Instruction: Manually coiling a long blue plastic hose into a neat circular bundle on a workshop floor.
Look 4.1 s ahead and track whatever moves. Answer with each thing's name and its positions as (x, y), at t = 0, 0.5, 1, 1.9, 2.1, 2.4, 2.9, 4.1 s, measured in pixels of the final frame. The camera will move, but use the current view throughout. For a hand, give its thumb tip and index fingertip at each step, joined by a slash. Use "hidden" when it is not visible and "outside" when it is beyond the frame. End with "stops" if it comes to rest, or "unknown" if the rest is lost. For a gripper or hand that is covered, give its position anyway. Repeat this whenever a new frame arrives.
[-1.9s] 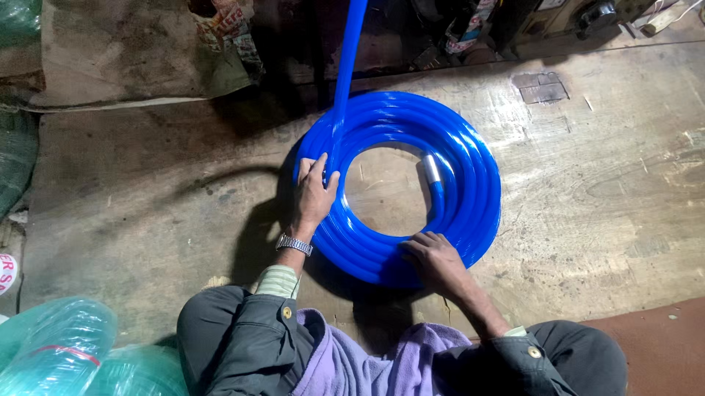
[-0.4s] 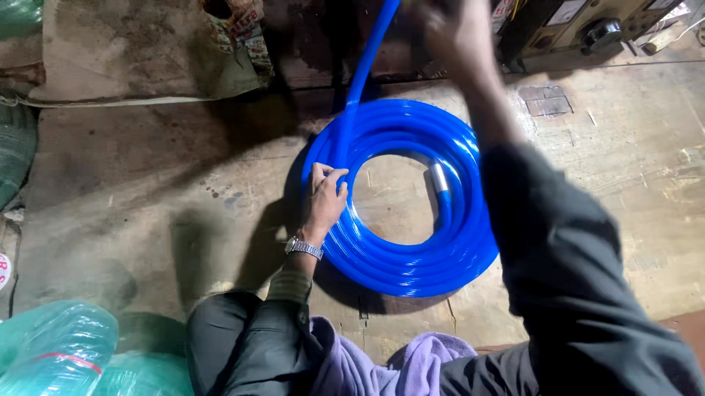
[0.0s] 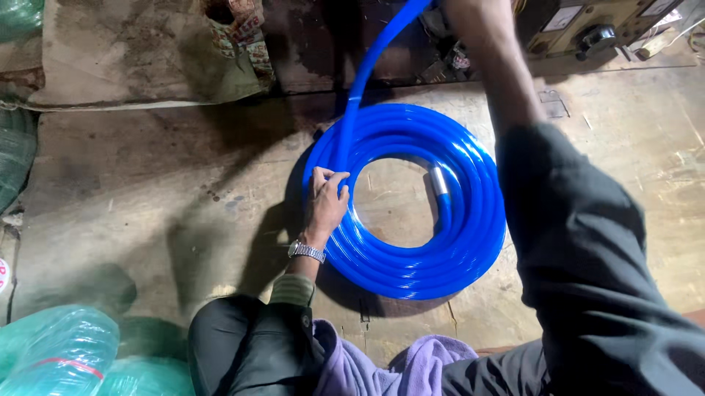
left hand: (345, 187)/(348, 175) (345, 185)/(345, 172) (344, 187)/(347, 173) (343, 189)/(348, 175) (345, 192)/(347, 177) (345, 195)/(347, 178) (343, 196)/(345, 178) (349, 206)/(345, 179)
right hand: (428, 15)/(450, 7) (521, 60)/(535, 46) (516, 105)/(529, 90) (481, 139)/(510, 135) (478, 144)/(505, 140) (481, 147)/(508, 146) (478, 160)/(504, 160) (497, 180)/(512, 165)

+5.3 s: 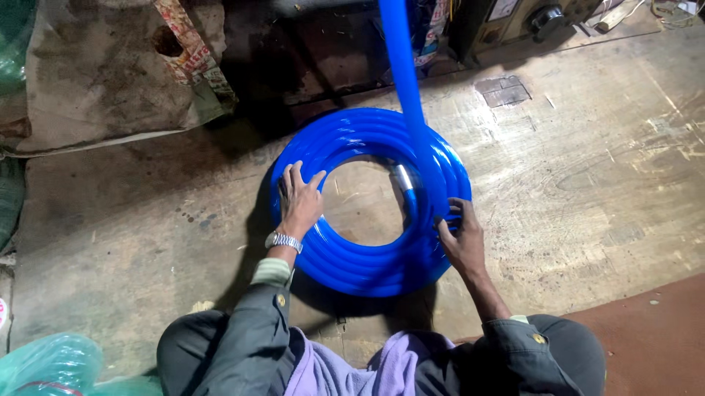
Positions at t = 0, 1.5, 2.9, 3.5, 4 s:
left hand: (313, 193)/(322, 175) (310, 199)/(323, 183) (314, 194)/(312, 184) (320, 190)/(315, 185) (308, 184)/(293, 179)
right hand: (437, 217)/(447, 199) (446, 190)/(446, 191) (421, 208)/(436, 199) (387, 239)/(388, 225) (386, 253)/(384, 241)

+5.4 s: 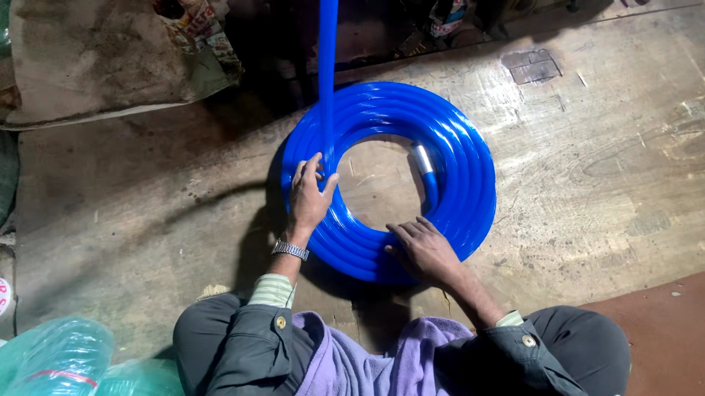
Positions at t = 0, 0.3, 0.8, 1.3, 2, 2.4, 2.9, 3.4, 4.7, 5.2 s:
left hand: (334, 176)/(319, 153) (334, 177)/(321, 157) (336, 176)/(328, 152) (337, 177)/(336, 159) (331, 178)/(335, 164) (329, 176)/(334, 162) (341, 153)/(346, 141) (334, 160)/(344, 147) (333, 166)/(343, 153) (338, 175)/(343, 165)
right hand: (389, 248)/(389, 227) (378, 251)/(379, 226) (355, 22)/outside unknown

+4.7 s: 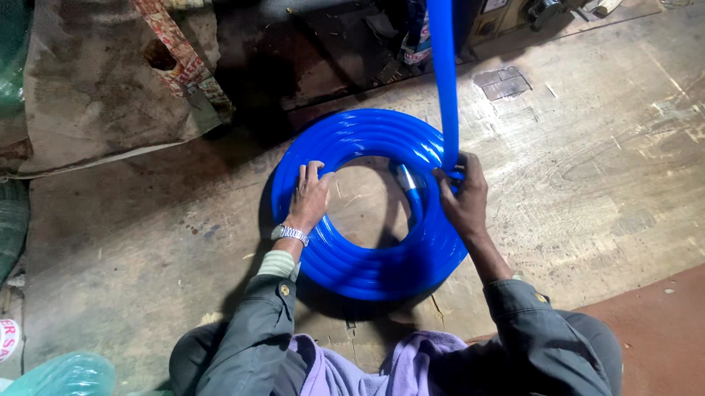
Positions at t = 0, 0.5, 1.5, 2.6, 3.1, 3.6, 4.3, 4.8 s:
blue plastic hose: (369, 134) (372, 133) (377, 133) (393, 138) (382, 137) (374, 135) stops
left hand: (324, 190)/(332, 177) (329, 198)/(333, 188) (338, 221)/(327, 222) (401, 187)/(402, 156) (294, 199)/(317, 201) (318, 201)/(315, 224) (320, 201)/(325, 217) (333, 227)/(335, 209)
right hand: (434, 168)/(451, 155) (440, 173)/(459, 162) (451, 187)/(466, 179) (443, 196)/(461, 184) (430, 197)/(435, 199) (427, 201)/(442, 195) (428, 208)/(444, 191) (429, 209)/(442, 194)

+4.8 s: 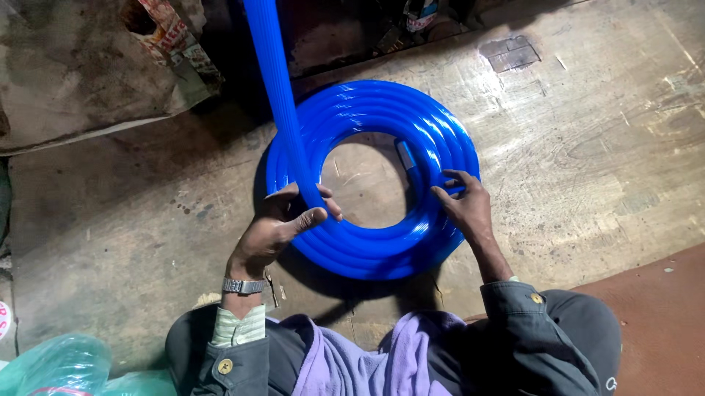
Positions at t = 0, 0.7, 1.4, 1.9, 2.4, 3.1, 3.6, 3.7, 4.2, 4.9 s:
blue plastic hose: (368, 109) (368, 108) (368, 109) (366, 111) (364, 112) (358, 113) (359, 114) (359, 115) (348, 117) (348, 116)
left hand: (330, 209)/(332, 190) (308, 174)/(311, 162) (311, 171)/(312, 163) (317, 174)/(299, 169) (311, 174)/(291, 161) (313, 177)/(298, 158) (316, 177)/(307, 156) (316, 177)/(309, 157) (317, 176)/(315, 158) (316, 176)/(317, 161)
right hand: (429, 189)/(443, 173) (429, 189)/(443, 175) (429, 190)/(443, 176) (382, 234)/(383, 218) (370, 247)/(369, 232) (369, 248)/(366, 230) (337, 46)/(339, 18) unknown

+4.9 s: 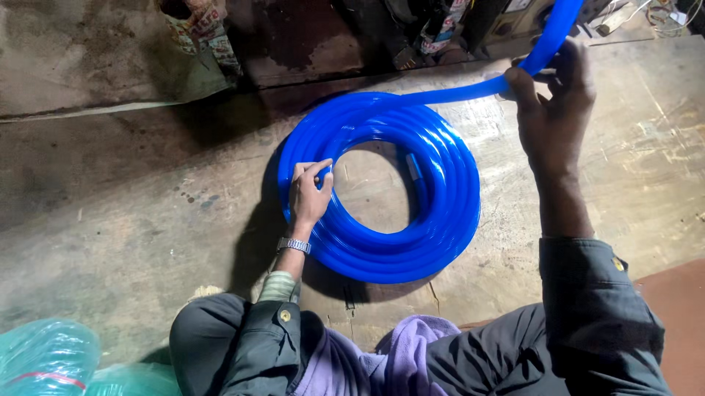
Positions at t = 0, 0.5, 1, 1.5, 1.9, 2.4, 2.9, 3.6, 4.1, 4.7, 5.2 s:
blue plastic hose: (377, 119) (379, 119) (379, 119) (379, 118) (381, 118) (383, 118) (387, 118) (398, 119) (421, 131) (417, 136) (422, 147)
left hand: (329, 174)/(331, 160) (331, 176)/(332, 160) (329, 176)/(332, 160) (329, 176)/(332, 159) (329, 177)/(333, 159) (329, 175)/(333, 160) (327, 177)/(330, 162) (343, 155)/(347, 143) (530, 55)/(480, 21) (456, 161)/(455, 133) (434, 206)/(442, 181)
right hand: (509, 69)/(538, 47) (486, 101)/(516, 92) (477, 120)/(509, 110) (469, 135)/(497, 128) (470, 145)/(495, 138) (468, 159)/(491, 152) (466, 174)/(487, 167) (449, 195)/(470, 187) (442, 211)/(451, 198) (449, 227)/(446, 195) (460, 227)/(453, 206)

